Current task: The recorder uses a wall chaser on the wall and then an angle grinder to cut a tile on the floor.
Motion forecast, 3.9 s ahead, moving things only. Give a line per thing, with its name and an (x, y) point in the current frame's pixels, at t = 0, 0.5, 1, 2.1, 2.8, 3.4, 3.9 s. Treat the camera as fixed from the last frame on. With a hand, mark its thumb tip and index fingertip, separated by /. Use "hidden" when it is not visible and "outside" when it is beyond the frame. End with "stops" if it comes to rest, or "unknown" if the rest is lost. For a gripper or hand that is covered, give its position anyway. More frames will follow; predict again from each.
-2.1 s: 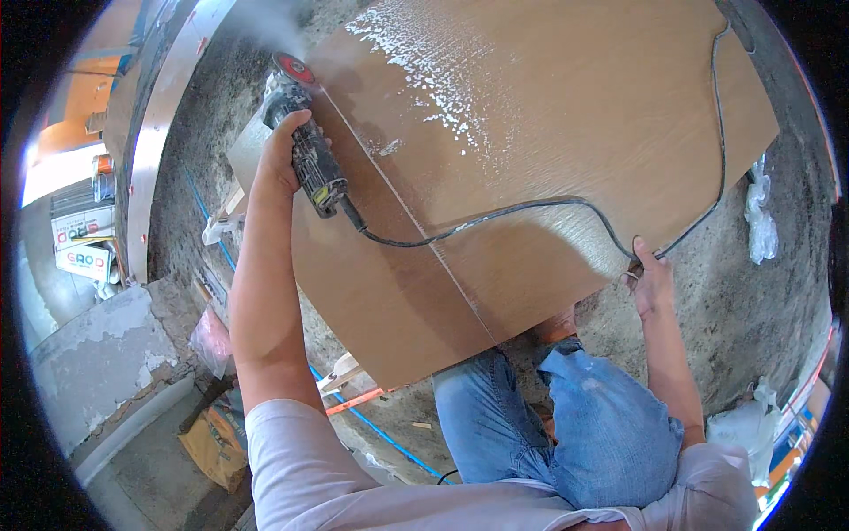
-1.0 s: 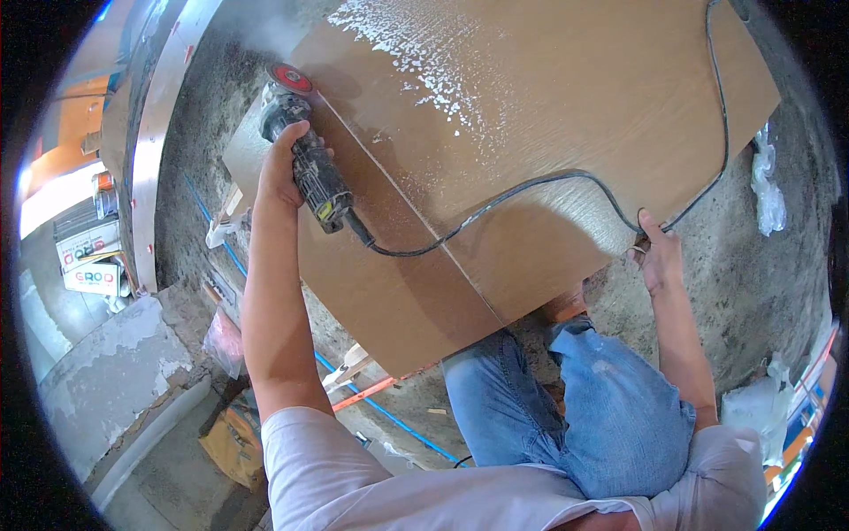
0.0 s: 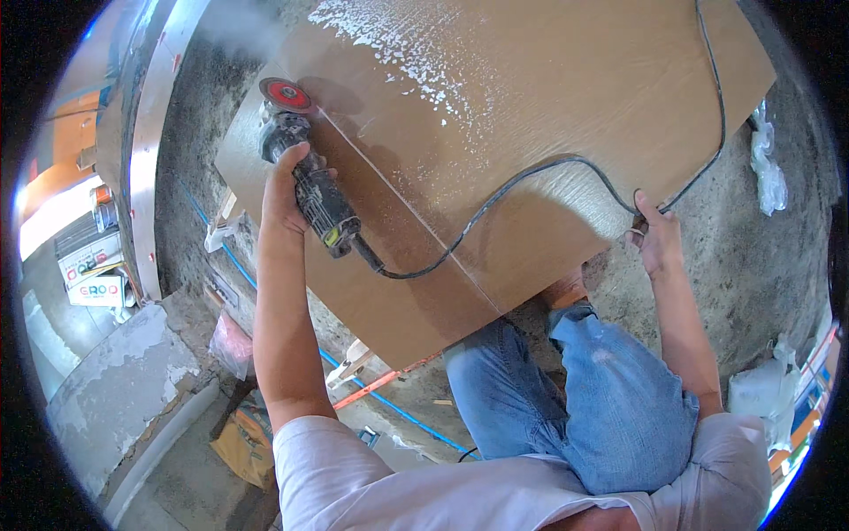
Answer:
corded angle grinder with red disc: (308, 171) (314, 181) (322, 187) (329, 207) (339, 220) (349, 226) (356, 237)
left hand: (305, 146)/(313, 151) (312, 156)/(319, 161) (318, 165)/(324, 169) (325, 182)/(335, 188) (335, 197)/(348, 203) (344, 204)/(355, 209) (354, 217)/(362, 219)

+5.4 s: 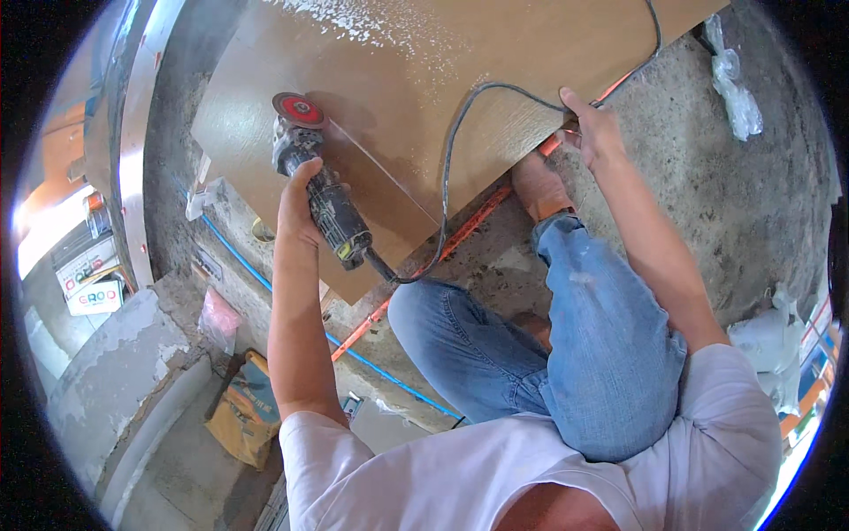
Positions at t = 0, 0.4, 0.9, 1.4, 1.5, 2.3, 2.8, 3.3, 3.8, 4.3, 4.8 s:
corded angle grinder with red disc: (321, 186) (322, 192) (332, 204) (336, 210) (337, 213) (350, 228) (358, 237) (366, 247) (375, 256) (376, 261) (382, 265)
left hand: (316, 160)/(326, 168) (321, 168)/(331, 174) (329, 181)/(338, 186) (335, 189)/(345, 194) (336, 191)/(346, 197) (348, 205)/(358, 214) (357, 215)/(366, 221) (363, 225)/(371, 230) (371, 235)/(379, 239) (373, 241)/(381, 244) (382, 249)/(388, 250)

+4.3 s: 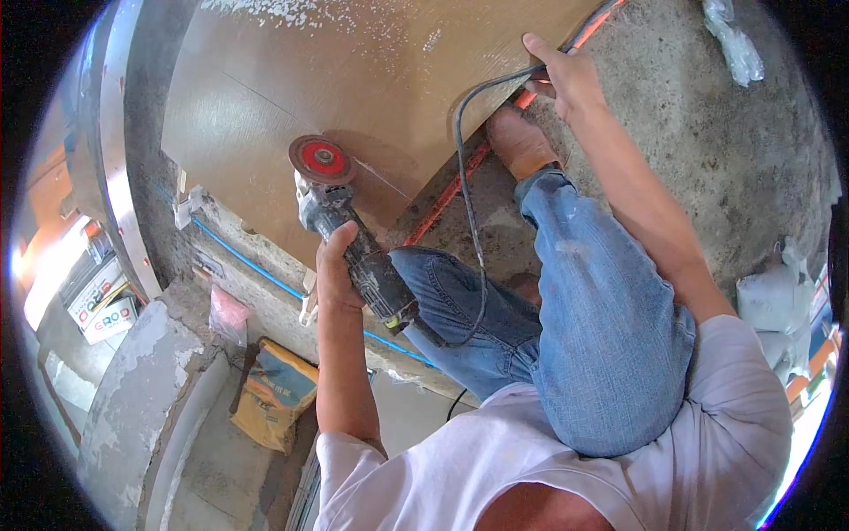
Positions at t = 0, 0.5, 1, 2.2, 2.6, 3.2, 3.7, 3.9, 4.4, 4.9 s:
corded angle grinder with red disc: (354, 243) (360, 247) (367, 253) (381, 253) (405, 271) (277, 378) (237, 454) (220, 450) (129, 348) hidden
left hand: (347, 224)/(358, 224) (357, 231)/(365, 230) (365, 240)/(370, 237) (384, 243)/(383, 234) (412, 265)/(410, 256) (267, 391)/(278, 354) (222, 464)/(211, 409) (218, 461)/(205, 407) (213, 359)/(199, 280) (333, 245)/(328, 248)
right hand: (528, 40)/(530, 46) (527, 40)/(529, 46) (526, 40)/(530, 47) (533, 38)/(543, 41) (537, 33)/(541, 39) (489, 331)/(429, 166) (401, 445)/(287, 441) (402, 437)/(279, 415) (341, 464)/(279, 406) unknown

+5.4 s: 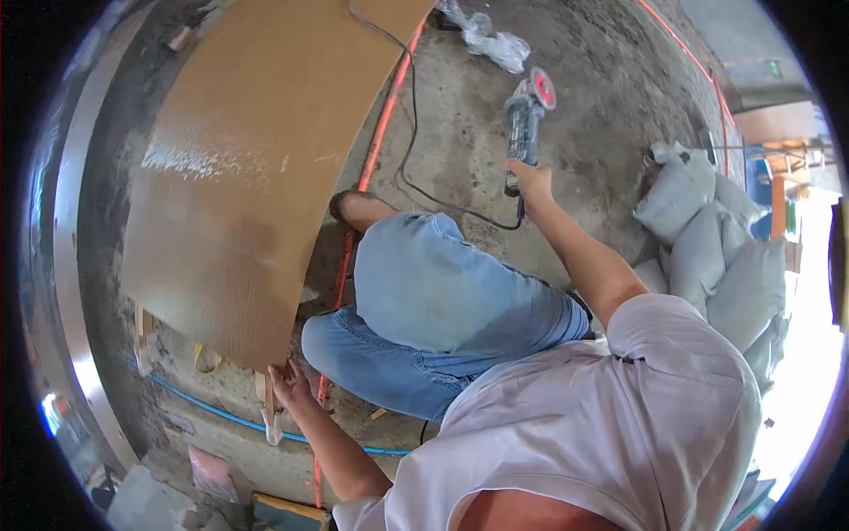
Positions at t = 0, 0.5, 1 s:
corded angle grinder with red disc: (525, 129) (547, 178) (523, 190)
right hand: (508, 162)/(513, 166) (520, 195)/(526, 204) (508, 186)/(505, 190)

